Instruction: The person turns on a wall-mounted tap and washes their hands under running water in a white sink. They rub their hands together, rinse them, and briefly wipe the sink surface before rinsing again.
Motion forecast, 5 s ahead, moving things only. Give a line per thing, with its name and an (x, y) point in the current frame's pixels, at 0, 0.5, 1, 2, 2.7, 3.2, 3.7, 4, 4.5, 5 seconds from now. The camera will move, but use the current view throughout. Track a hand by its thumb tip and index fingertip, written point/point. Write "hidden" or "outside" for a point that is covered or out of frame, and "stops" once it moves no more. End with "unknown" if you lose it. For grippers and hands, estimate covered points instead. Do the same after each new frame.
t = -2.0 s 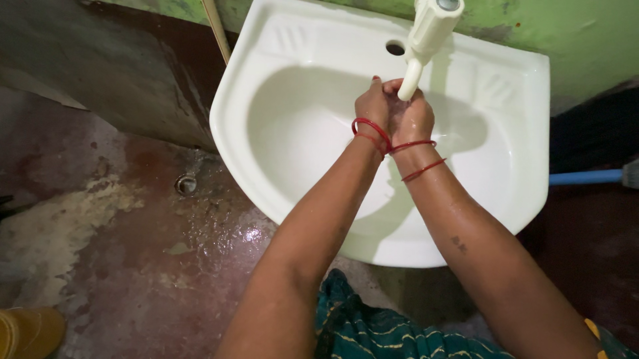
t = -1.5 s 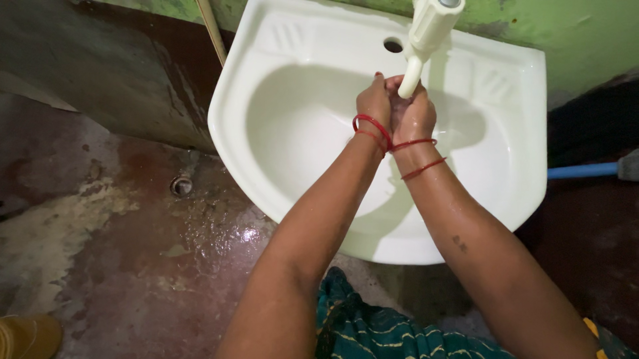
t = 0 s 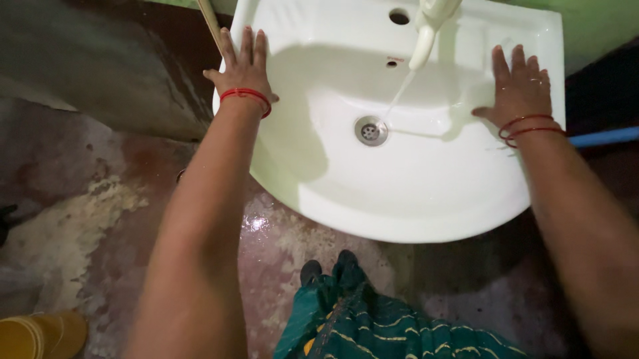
left hand: (277, 101)/(259, 31) (273, 144)/(266, 112) (354, 197)/(334, 201) (386, 57)/(408, 63) (382, 45)/(410, 49) (378, 55)/(405, 58) outside outside (383, 71)/(405, 74) (388, 71)/(404, 72)
right hand: (472, 113)/(498, 48) (482, 188)/(478, 172) (392, 213)/(389, 203) (425, 63)/(409, 64) (420, 49)/(406, 56) (404, 65)/(402, 64) outside outside (410, 73)/(403, 75) (412, 70)/(405, 71)

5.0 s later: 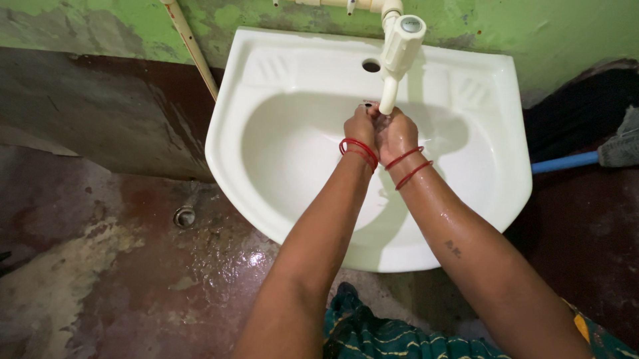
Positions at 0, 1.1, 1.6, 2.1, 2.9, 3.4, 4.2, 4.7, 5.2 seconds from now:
left hand: (364, 107)/(379, 108) (271, 179)/(266, 162) (263, 146)/(229, 115) (255, 162)/(234, 119) (258, 162)/(232, 117) (260, 133)/(251, 95) (257, 128)/(253, 87) (263, 126)/(258, 89) (277, 117)/(250, 81)
right hand: (386, 106)/(379, 108) (408, 236)/(404, 213) (239, 128)/(231, 96) (272, 82)/(279, 55) (326, 89)/(348, 61) (394, 105)/(392, 105) (299, 78)/(318, 50) (400, 101)/(390, 98) (258, 84)/(248, 53)

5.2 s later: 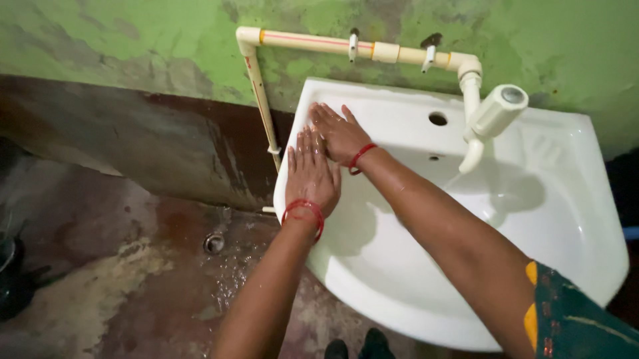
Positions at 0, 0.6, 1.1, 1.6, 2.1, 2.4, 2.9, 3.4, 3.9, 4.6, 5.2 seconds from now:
left hand: (335, 165)/(313, 130) (349, 163)/(309, 128) (345, 168)/(319, 132) (311, 183)/(309, 144) (311, 196)/(297, 155) (312, 197)/(296, 155) (315, 192)/(297, 161) (305, 202)/(270, 191) (310, 206)/(269, 191) (304, 195)/(268, 183) (318, 121)/(301, 111)
right hand: (317, 131)/(309, 101) (319, 129)/(324, 103) (405, 141)/(425, 118) (386, 129)/(376, 131) (298, 142)/(303, 104) (358, 126)/(376, 100) (454, 140)/(443, 140) (288, 177)/(276, 161) (285, 140)/(286, 145) (441, 154)/(437, 150) (393, 139)/(383, 134)

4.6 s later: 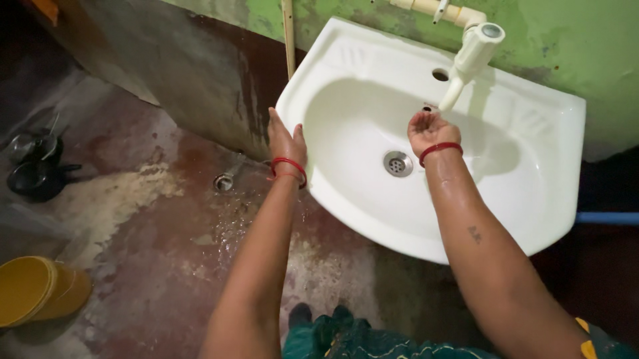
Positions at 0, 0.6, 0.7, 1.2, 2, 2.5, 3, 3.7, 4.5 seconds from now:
left hand: (299, 127)/(269, 109) (327, 68)/(313, 57) (336, 57)/(324, 47) (320, 87)/(301, 97) (312, 129)/(312, 128) (300, 115)/(300, 113) (334, 73)/(319, 61) (339, 51)/(330, 45) (340, 61)/(332, 43)
right hand: (436, 121)/(433, 115) (391, 93)/(384, 90) (426, 115)/(417, 109) (445, 120)/(442, 115) (345, 109)/(333, 111) (440, 117)/(431, 110) (440, 142)/(438, 132) (449, 117)/(444, 110) (364, 35)/(365, 31)

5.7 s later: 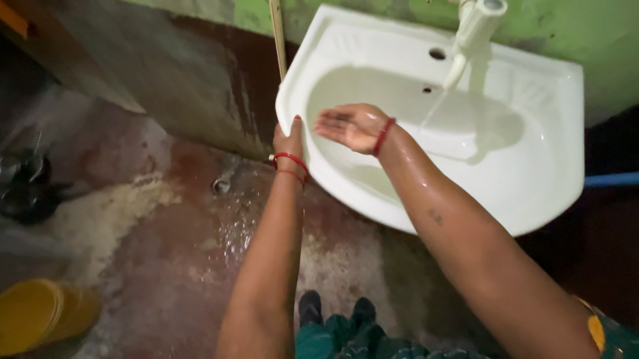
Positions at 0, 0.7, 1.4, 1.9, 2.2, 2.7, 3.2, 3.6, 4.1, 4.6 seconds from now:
left hand: (297, 117)/(297, 117) (302, 120)/(263, 107) (290, 119)/(291, 112) (290, 97)/(278, 76) (295, 93)/(278, 83) (286, 79)/(270, 82) (300, 91)/(279, 60) (301, 99)/(278, 65) (386, 80)/(389, 54) (369, 62)/(356, 33)
right hand: (336, 107)/(326, 115) (448, 88)/(438, 82) (305, 118)/(291, 122) (289, 95)/(280, 76) (279, 51)/(290, 49) (353, 62)/(343, 68) (436, 80)/(434, 81) (437, 84)/(433, 81) (424, 50)/(417, 39) (457, 82)/(474, 60)

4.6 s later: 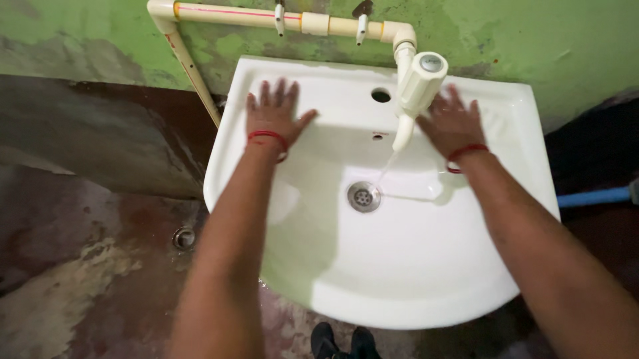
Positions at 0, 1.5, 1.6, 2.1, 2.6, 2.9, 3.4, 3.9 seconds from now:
left hand: (316, 113)/(296, 83) (307, 223)/(285, 207) (316, 230)/(293, 232) (321, 227)/(313, 237) (335, 221)/(317, 236) (334, 226)/(319, 235) (292, 235)/(250, 230) (274, 236)/(239, 234)
right hand: (414, 118)/(428, 91) (423, 111)/(410, 113) (414, 105)/(397, 109) (366, 131)/(370, 132) (332, 265)/(334, 253) (412, 281)/(399, 250) (422, 140)/(406, 142) (382, 122)/(378, 122)

